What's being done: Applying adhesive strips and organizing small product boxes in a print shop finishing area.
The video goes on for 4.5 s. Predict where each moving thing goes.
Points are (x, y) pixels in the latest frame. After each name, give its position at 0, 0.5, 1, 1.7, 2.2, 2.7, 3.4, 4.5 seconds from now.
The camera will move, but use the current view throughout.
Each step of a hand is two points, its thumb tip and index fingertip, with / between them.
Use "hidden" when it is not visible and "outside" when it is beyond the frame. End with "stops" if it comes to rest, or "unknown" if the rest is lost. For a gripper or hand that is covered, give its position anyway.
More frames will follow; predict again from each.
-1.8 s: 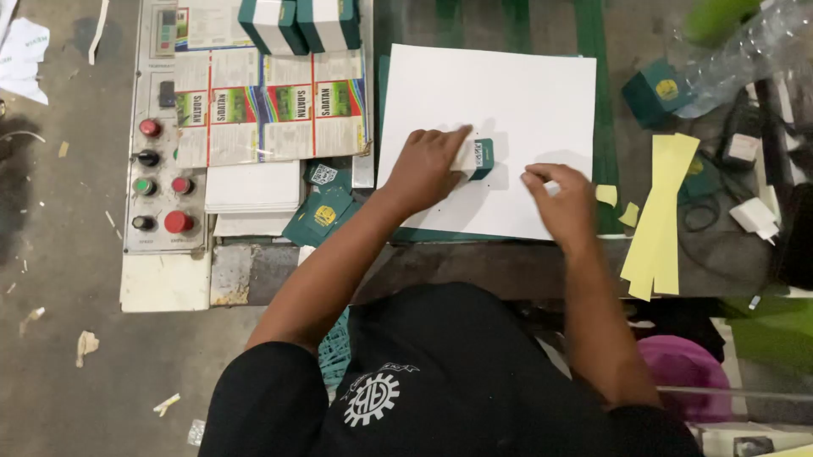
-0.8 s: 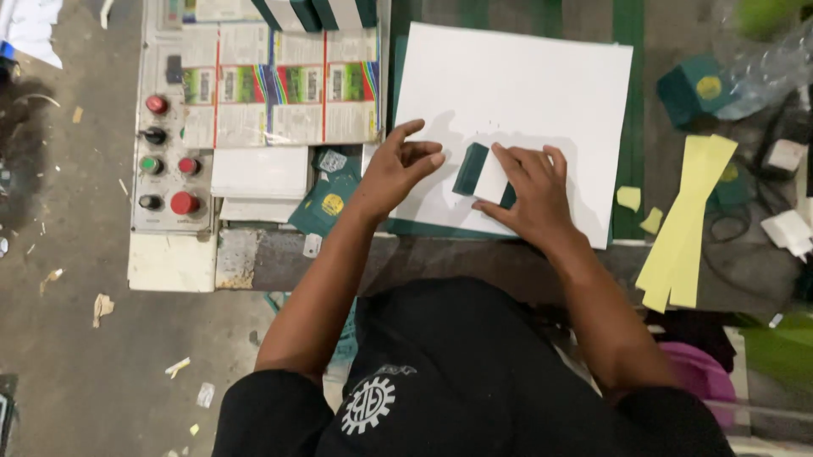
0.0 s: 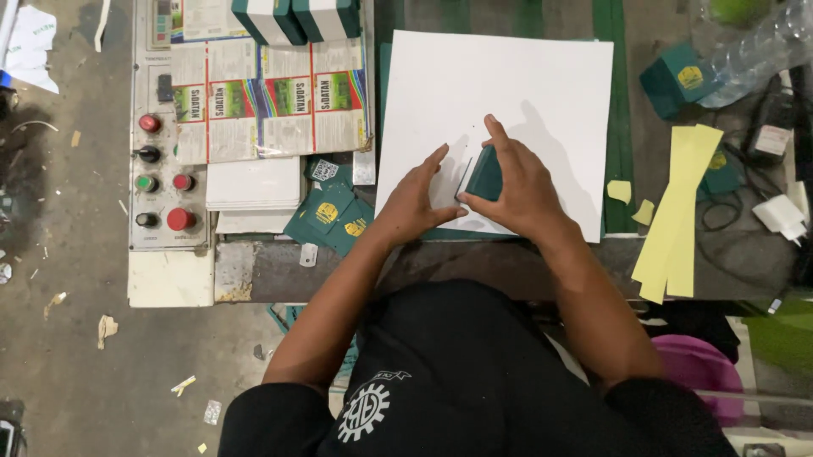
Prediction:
green card bundle with white band: (483, 175) (484, 169) (472, 188) (475, 193) (479, 185) (424, 191) (215, 102) (419, 118)
left hand: (463, 217)/(443, 145) (460, 219)/(438, 148) (461, 223)/(460, 159) (464, 226)/(465, 165) (456, 191)/(420, 138) (403, 186)/(413, 156) (217, 122)/(225, 127) (366, 145)/(388, 69)
right hand: (463, 201)/(490, 116) (461, 194)/(494, 108) (476, 224)/(500, 144) (489, 228)/(494, 173) (497, 214)/(493, 178) (464, 240)/(482, 213) (476, 201)/(479, 177) (515, 107)/(461, 119)

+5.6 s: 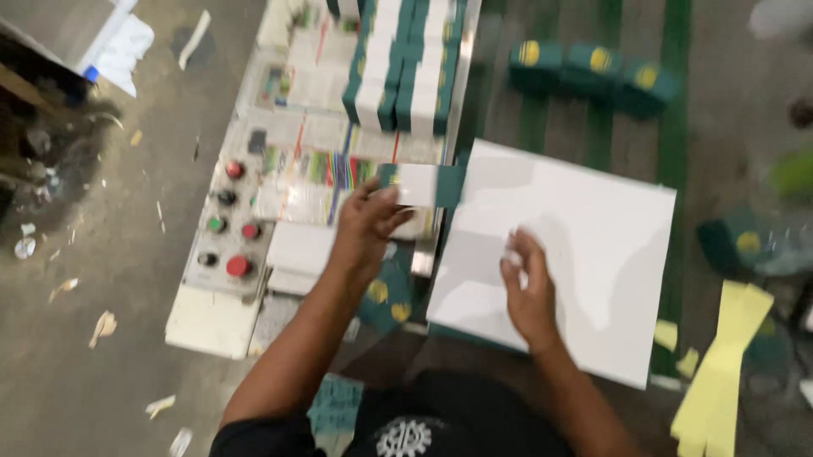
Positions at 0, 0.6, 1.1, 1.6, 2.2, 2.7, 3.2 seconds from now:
green card bundle with white band: (419, 185) (320, 21) (326, 8) (333, 3) (337, 22) stops
yellow adhesive strip: (724, 368) (724, 368) (724, 368) (724, 368) (724, 368) (724, 368) (746, 367)
left hand: (388, 193)/(387, 178) (295, 26)/(304, 39) (316, 14)/(319, 30) (327, 3)/(329, 29) (326, 3)/(312, 16) (404, 199)/(400, 167) (426, 337)/(429, 319)
right hand: (506, 262)/(518, 232) (486, 271)/(495, 255) (497, 278)/(503, 263) (499, 275)/(503, 260) (496, 275)/(500, 260) (501, 282)/(506, 277) (709, 383)/(733, 390)

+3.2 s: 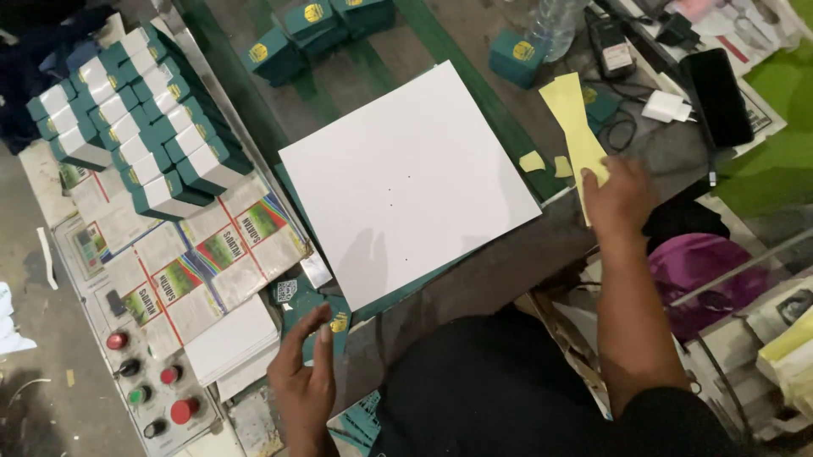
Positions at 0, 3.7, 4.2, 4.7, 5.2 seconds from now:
yellow adhesive strip: (578, 142) (325, 250) (331, 256) stops
left hand: (321, 325)/(317, 309) (389, 285)/(383, 279) (392, 311)/(382, 305) (382, 304)/(379, 299) (390, 283)/(398, 300)
right hand: (584, 173)/(602, 164) (398, 253)/(393, 228) (402, 272)/(394, 262) (394, 283)/(389, 274) (407, 290)/(400, 289)

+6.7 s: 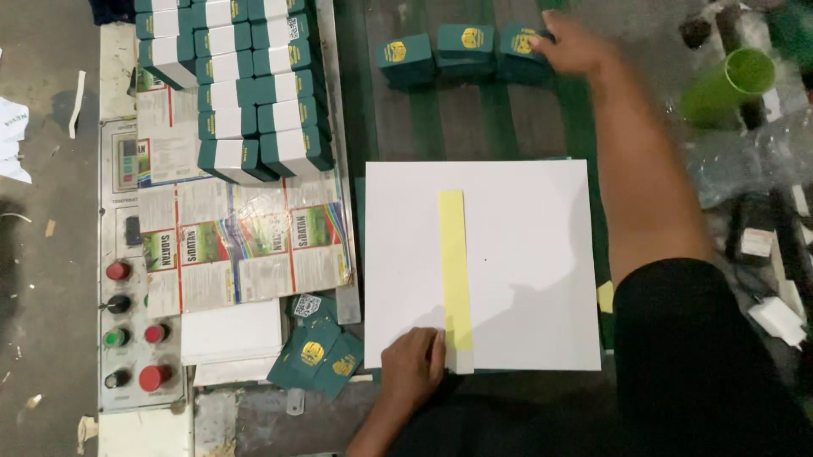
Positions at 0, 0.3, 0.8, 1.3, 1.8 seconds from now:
loose stack of green cards: (525, 52) (519, 55) (516, 73) (511, 78) (567, 111)
right hand: (535, 41)/(548, 10) (519, 53)/(539, 29) (514, 80)/(534, 46) (509, 88)/(523, 50) (570, 123)/(565, 87)

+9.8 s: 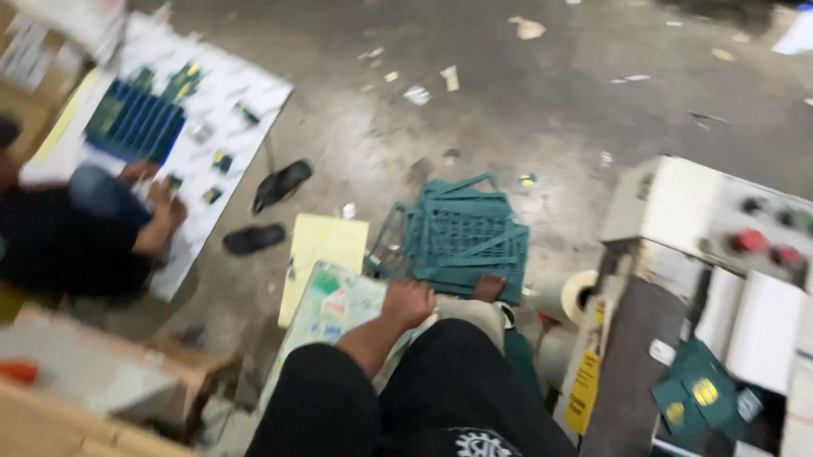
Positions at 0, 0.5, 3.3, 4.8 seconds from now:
left hand: (434, 294)/(422, 296) (415, 243)/(413, 243) unknown

